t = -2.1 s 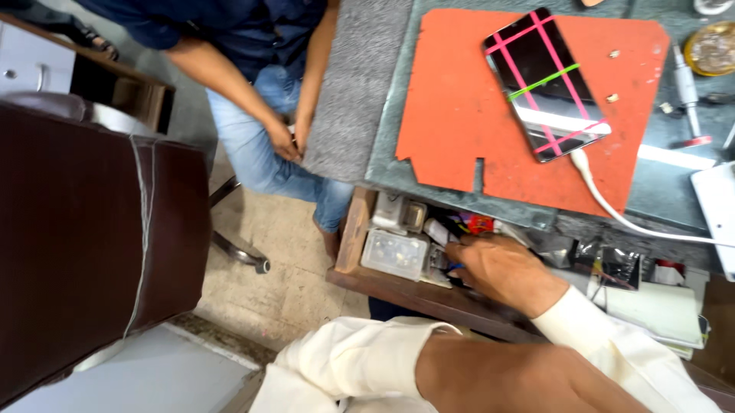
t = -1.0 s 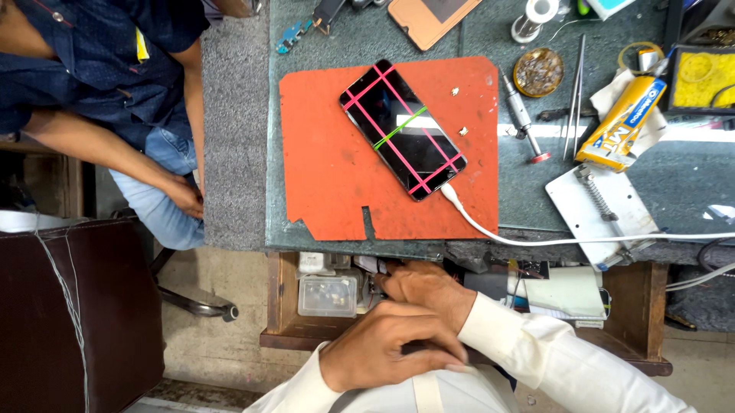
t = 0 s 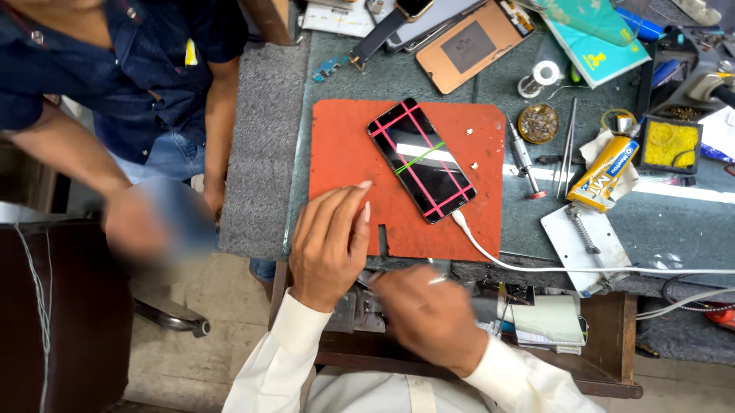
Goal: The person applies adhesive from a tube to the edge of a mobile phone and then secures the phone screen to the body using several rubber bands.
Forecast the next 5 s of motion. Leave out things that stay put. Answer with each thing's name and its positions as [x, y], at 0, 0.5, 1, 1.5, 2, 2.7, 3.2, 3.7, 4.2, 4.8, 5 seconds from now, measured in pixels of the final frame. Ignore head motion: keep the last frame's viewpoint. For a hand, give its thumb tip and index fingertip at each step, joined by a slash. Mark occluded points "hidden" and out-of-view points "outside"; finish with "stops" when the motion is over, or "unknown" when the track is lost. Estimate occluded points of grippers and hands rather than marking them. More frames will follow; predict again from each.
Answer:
black smartphone wrapped in pink and green rubber bands: [421, 159] [419, 158] [430, 211] [418, 196] [417, 199] [413, 198] [427, 203] [428, 202] [426, 202] [423, 200] [419, 191]
yellow adhesive tube with blue nozzle: [604, 172] [604, 172] [604, 172] [604, 172] [604, 172] [604, 172] [604, 172] [653, 151] outside [627, 201] [568, 222]
left hand: [363, 206]/[362, 184] [363, 205]/[365, 184] [391, 226]/[403, 184] [393, 220]/[398, 192] [390, 227]/[399, 198] [389, 231]/[398, 199] [406, 229]/[410, 204] [413, 238]/[415, 206] [412, 236]/[416, 203] [404, 234]/[415, 195] [387, 215]/[418, 181]
right hand: [388, 297]/[376, 284] [413, 210]/[456, 143] [448, 252]/[466, 158] [508, 213]/[510, 193] [473, 211]/[465, 183] [469, 216]/[457, 182] [632, 175]/[658, 180] [643, 171]/[679, 152] outside [618, 221]/[638, 196] [575, 237]/[583, 218]

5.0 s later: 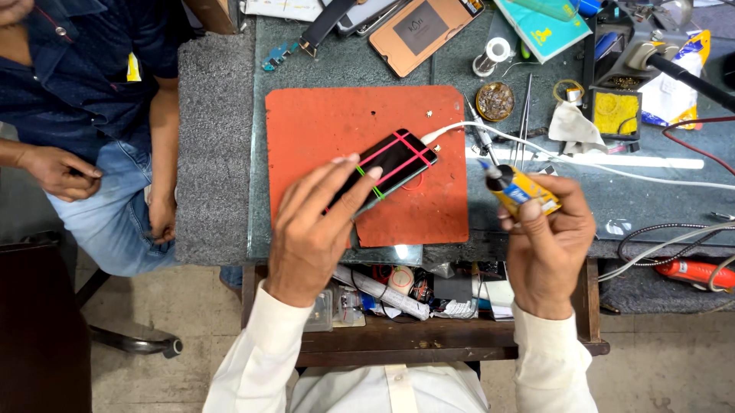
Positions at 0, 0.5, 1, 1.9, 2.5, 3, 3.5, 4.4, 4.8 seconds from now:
black smartphone wrapped in pink and green rubber bands: [377, 177] [360, 156] stops
yellow adhesive tube with blue nozzle: [523, 192] [446, 210] [439, 214] stops
left hand: [348, 204]/[373, 167] [341, 194]/[367, 152] [340, 192]/[369, 151] [340, 192]/[370, 153] [340, 193]/[371, 154] stops
right hand: [530, 205]/[536, 186] [450, 216]/[457, 193] [444, 217]/[450, 198] [449, 221]/[443, 199] stops

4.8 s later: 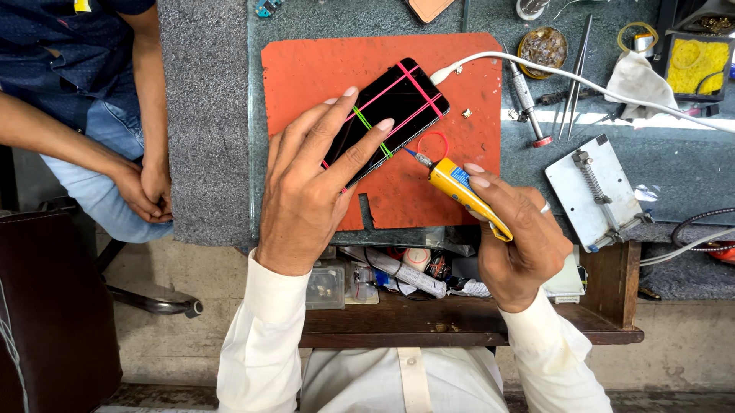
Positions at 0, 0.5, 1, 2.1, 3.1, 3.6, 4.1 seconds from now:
yellow adhesive tube with blue nozzle: [464, 192] [460, 193] [468, 190] [470, 189] [476, 187] [476, 185] [481, 184]
right hand: [483, 202]/[480, 179] [481, 202]/[476, 181] [491, 204]/[483, 176] [499, 207]/[488, 175] [503, 205]/[494, 171] stops

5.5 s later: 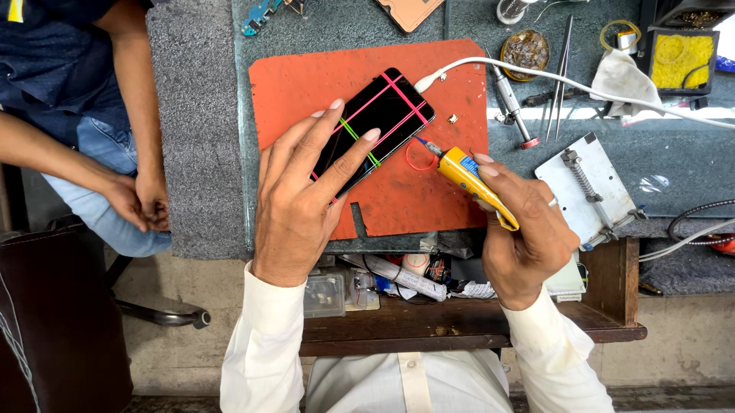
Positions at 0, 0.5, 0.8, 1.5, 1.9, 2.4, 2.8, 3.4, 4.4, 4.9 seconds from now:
yellow adhesive tube with blue nozzle: [473, 181] [476, 179] [474, 180] [477, 180] [481, 176] [483, 174] [487, 178] [501, 163] stops
right hand: [500, 203]/[490, 167] [505, 203]/[494, 165] [504, 203]/[493, 163] [504, 203]/[495, 164] [505, 195]/[500, 162] [504, 192]/[499, 164] [510, 188]/[509, 161] [519, 169]/[521, 147] stops

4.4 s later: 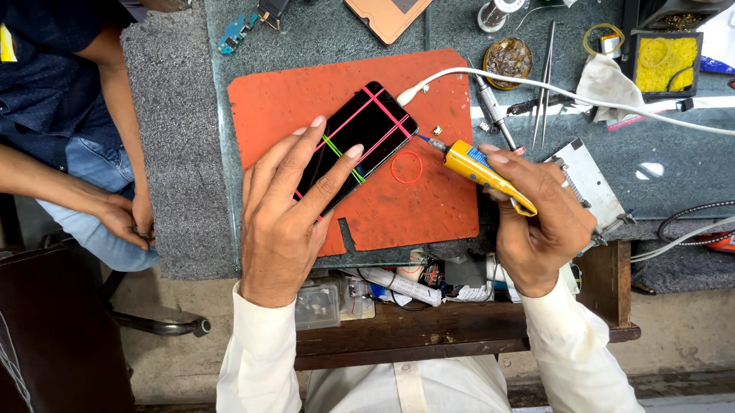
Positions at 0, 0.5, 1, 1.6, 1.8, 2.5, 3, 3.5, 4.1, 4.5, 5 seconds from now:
yellow adhesive tube with blue nozzle: [483, 172] [486, 171] [486, 168] [471, 209] [427, 238] [411, 239] [408, 240] stops
right hand: [503, 181]/[499, 157] [506, 182]/[500, 155] [504, 177]/[501, 151] [485, 209]/[490, 190] [446, 235]/[449, 217] [431, 233]/[433, 217] [435, 235]/[429, 221] [443, 240]/[428, 224] [437, 240]/[424, 226] stops

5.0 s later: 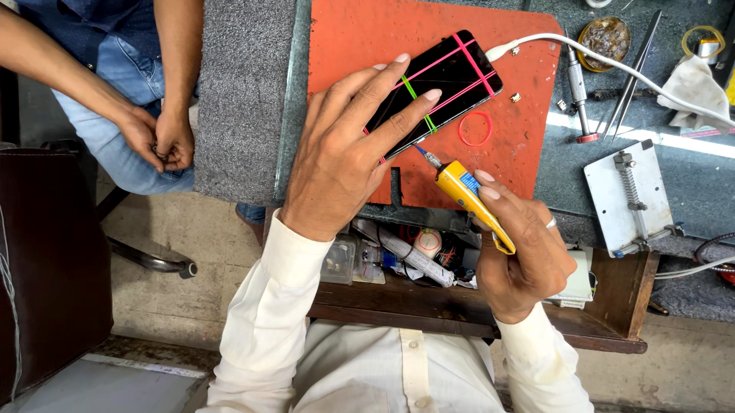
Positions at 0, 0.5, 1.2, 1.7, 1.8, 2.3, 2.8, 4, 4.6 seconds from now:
yellow adhesive tube with blue nozzle: [471, 198] [466, 201] [550, 173] [562, 171] stops
left hand: [384, 138]/[435, 89] [386, 136]/[436, 90] [393, 134]/[427, 88] stops
right hand: [489, 212]/[489, 189] [485, 211]/[485, 191] [568, 172]/[611, 144] [432, 192]/[441, 138] [429, 191]/[435, 139] [415, 202]/[406, 157] [491, 160]/[496, 107] [471, 164]/[465, 114] [455, 179]/[447, 129]

